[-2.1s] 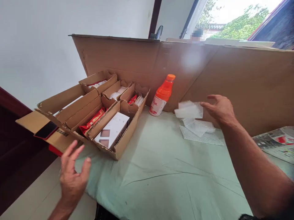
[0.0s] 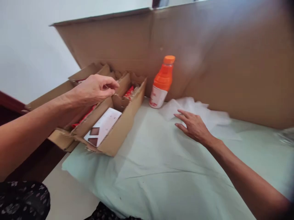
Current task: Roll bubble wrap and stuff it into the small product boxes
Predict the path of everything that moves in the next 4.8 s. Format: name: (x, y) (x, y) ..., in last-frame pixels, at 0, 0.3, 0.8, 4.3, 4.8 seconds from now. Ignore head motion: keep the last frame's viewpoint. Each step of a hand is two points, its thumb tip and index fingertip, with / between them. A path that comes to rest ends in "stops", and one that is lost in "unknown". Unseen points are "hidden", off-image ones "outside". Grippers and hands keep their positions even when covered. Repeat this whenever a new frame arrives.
folded bubble wrap piece: hidden hidden (92, 106) (176, 107) (176, 107)
left hand: (114, 91)/(118, 90) (85, 107)/(90, 107) (89, 104)/(93, 102) unknown
right hand: (176, 123)/(173, 116) (171, 115)/(171, 117) (161, 119)/(159, 118) (171, 112)/(175, 105) (171, 113)/(175, 105)

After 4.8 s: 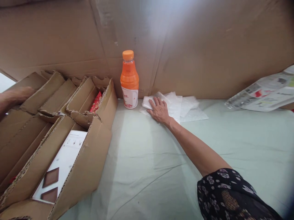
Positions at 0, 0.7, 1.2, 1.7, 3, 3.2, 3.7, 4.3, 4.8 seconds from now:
open cardboard box with white product carton: (67, 166) (67, 166) (67, 166) (67, 166) (129, 176) (142, 160) (139, 118) (136, 116) (136, 118)
bubble wrap strip: hidden hidden hidden hidden hidden hidden (189, 108) (175, 96) (197, 129)
folded bubble wrap piece: hidden (165, 98) (158, 90) stops
right hand: (147, 109)/(149, 100) (182, 129)/(164, 100) (170, 106)/(169, 98) (168, 135)/(165, 129) (171, 183)/(173, 178) (176, 170)/(176, 161) (170, 128)/(164, 121) (190, 102)/(185, 99) (167, 144)/(165, 130)

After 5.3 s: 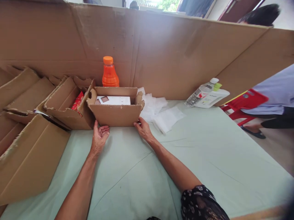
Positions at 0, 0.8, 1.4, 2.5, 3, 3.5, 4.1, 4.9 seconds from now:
bubble wrap strip: (164, 121) (157, 154) (133, 178) (131, 166) (128, 173) (126, 193) (133, 170) (135, 168)
bubble wrap strip: (177, 114) (177, 114) (177, 114) (177, 114) (177, 114) (177, 114) (177, 114) (170, 118)
left hand: (109, 131)/(97, 120) (126, 157)/(120, 136) (125, 189)/(123, 186) (123, 192)/(120, 170) (125, 181)/(124, 168) (122, 190)/(113, 170) (129, 170)/(123, 156) (126, 167)/(124, 157)
right hand: (135, 123)/(133, 117) (172, 158)/(165, 154) (164, 161)/(161, 150) (136, 184)/(129, 181) (136, 187)/(131, 181) (134, 187)/(130, 184) (140, 172)/(137, 171) (161, 129)/(159, 127)

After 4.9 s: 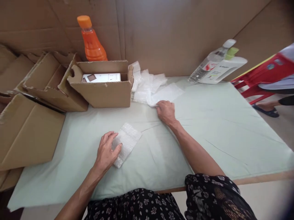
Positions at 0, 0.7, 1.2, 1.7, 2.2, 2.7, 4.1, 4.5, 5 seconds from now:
bubble wrap strip: (125, 143) (106, 160) (132, 157) (135, 143) (134, 146) (140, 135) (134, 142) (132, 136) (125, 146)
bubble wrap strip: (166, 95) (141, 128) (145, 120) (150, 117) (146, 116) (147, 118) (134, 134) (132, 133) (122, 146)
left hand: (118, 142)/(117, 134) (100, 162)/(98, 163) (118, 166)/(119, 165) (120, 154)/(120, 139) (119, 161)/(121, 158) (138, 131)/(134, 125) (125, 150)/(128, 138) (121, 147)/(116, 134) (121, 148)/(117, 134)
right hand: (157, 108)/(156, 106) (137, 157)/(132, 146) (146, 137)/(146, 138) (148, 133)/(145, 125) (142, 136)/(137, 132) (147, 147)/(142, 142) (141, 153)/(137, 146) (139, 145)/(135, 141) (129, 155)/(129, 142)

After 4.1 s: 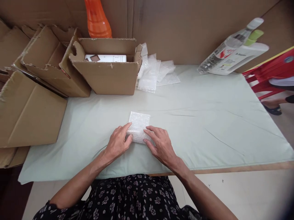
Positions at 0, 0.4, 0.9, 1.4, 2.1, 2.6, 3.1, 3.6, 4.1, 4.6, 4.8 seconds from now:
open cardboard box with white product carton: (108, 68) (108, 68) (108, 68) (108, 68) (108, 68) (108, 68) (113, 71) (136, 129) (165, 117) (225, 120) (252, 119)
bubble wrap strip: (138, 130) (137, 124) (130, 133) (138, 42) (135, 58) (130, 58) (135, 54) (164, 135) (196, 123) (258, 137) (287, 134)
bubble wrap strip: (140, 120) (138, 120) (128, 132) (140, 43) (136, 59) (131, 58) (134, 53) (163, 139) (201, 125) (270, 138) outside
left hand: (130, 137)/(133, 125) (126, 133)/(121, 121) (126, 134)/(122, 121) (119, 116)/(119, 108) (119, 117)/(122, 111) (118, 117)/(121, 111) (98, 87)/(91, 76) (100, 142)/(99, 135) (135, 126)/(133, 117) (192, 114)/(189, 105) (212, 106)/(212, 100)
right hand: (145, 139)/(141, 133) (143, 133)/(139, 129) (134, 140)/(134, 129) (145, 36)/(143, 26) (135, 54)/(134, 55) (134, 57)/(130, 60) (132, 81)/(133, 74) (155, 150)/(158, 140) (181, 140)/(184, 137) (221, 150)/(247, 136) (252, 147)/(280, 130)

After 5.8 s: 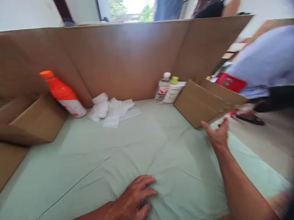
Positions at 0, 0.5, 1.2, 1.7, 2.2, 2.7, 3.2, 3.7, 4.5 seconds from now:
open cardboard box with red snack packets: (34, 121) (34, 121) (76, 153) (73, 127) (70, 114) (57, 115) stops
long bubble wrap strip: (102, 109) (102, 109) (102, 109) (102, 109) (104, 110) (110, 114) (103, 136) (69, 154) (74, 162)
left hand: (147, 211)/(160, 196) (34, 127)/(23, 113) (2, 206)/outside (54, 146)/(48, 139) (63, 131)/(52, 127) (60, 134)/(46, 129) (60, 181)/(64, 169) (51, 175)/(48, 160) outside/(60, 210)
right hand: (204, 121)/(223, 113) (130, 187)/(126, 174) (94, 178)/(99, 156) (84, 141)/(87, 128) (106, 116)/(100, 113) (116, 107)/(117, 108) (109, 143)/(109, 135) (76, 148)/(84, 150) (86, 130)/(93, 133)

